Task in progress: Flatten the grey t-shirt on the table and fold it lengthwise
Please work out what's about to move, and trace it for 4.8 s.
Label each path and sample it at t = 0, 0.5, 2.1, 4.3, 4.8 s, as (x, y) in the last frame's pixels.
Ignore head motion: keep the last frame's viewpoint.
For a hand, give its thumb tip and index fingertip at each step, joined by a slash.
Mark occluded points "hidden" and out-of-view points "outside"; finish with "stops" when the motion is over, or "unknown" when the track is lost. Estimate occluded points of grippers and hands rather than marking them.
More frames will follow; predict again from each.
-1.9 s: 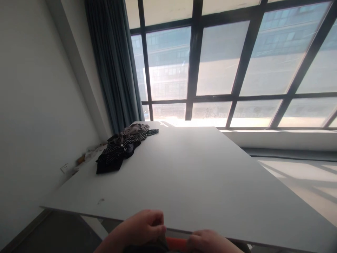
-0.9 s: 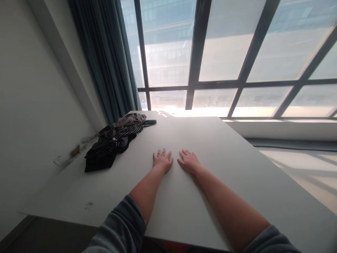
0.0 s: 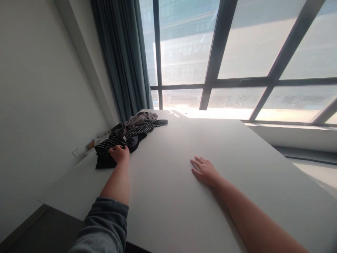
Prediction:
left hand: (126, 147)/(122, 147) (121, 144)/(120, 145) (121, 149)/(110, 140) unknown

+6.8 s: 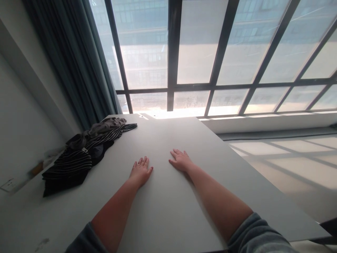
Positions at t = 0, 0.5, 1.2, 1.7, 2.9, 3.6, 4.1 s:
right hand: (170, 160)/(171, 151) (172, 156)/(174, 149) (171, 166)/(171, 157) (171, 166)/(170, 157) (170, 166)/(170, 157) (167, 169)/(165, 160) (167, 169)/(165, 160)

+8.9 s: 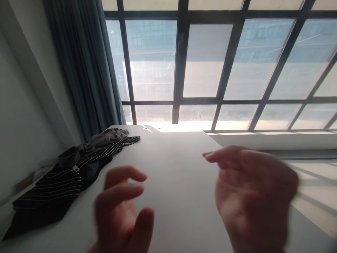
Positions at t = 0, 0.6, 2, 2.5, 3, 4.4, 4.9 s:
grey t-shirt: (103, 140) (103, 140) (103, 140) (103, 140) (103, 140) hidden (137, 156)

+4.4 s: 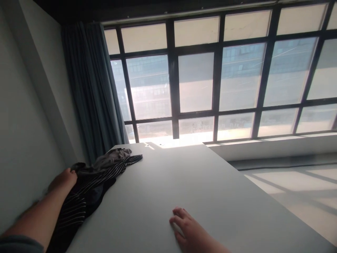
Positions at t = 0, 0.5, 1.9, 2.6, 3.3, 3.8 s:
grey t-shirt: hidden (138, 177) (155, 196) stops
right hand: (178, 235)/(169, 223) (180, 215)/(181, 189) (212, 186)/(214, 188) (200, 199)/(194, 196) (197, 193)/(204, 200) (192, 200)/(188, 195)

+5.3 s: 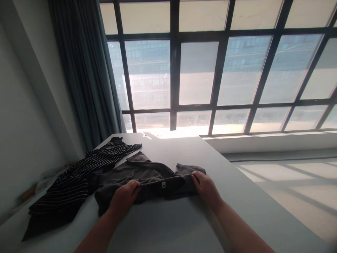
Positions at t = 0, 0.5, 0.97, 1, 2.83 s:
grey t-shirt: (151, 180) (152, 179) (146, 185) (145, 185) (227, 177)
left hand: (139, 187)/(139, 188) (137, 195)/(133, 196) (112, 172)/(105, 173) (112, 172)/(105, 173) unknown
right hand: (192, 176)/(191, 178) (199, 171)/(202, 177) (201, 179)/(207, 176) (203, 175)/(208, 173) unknown

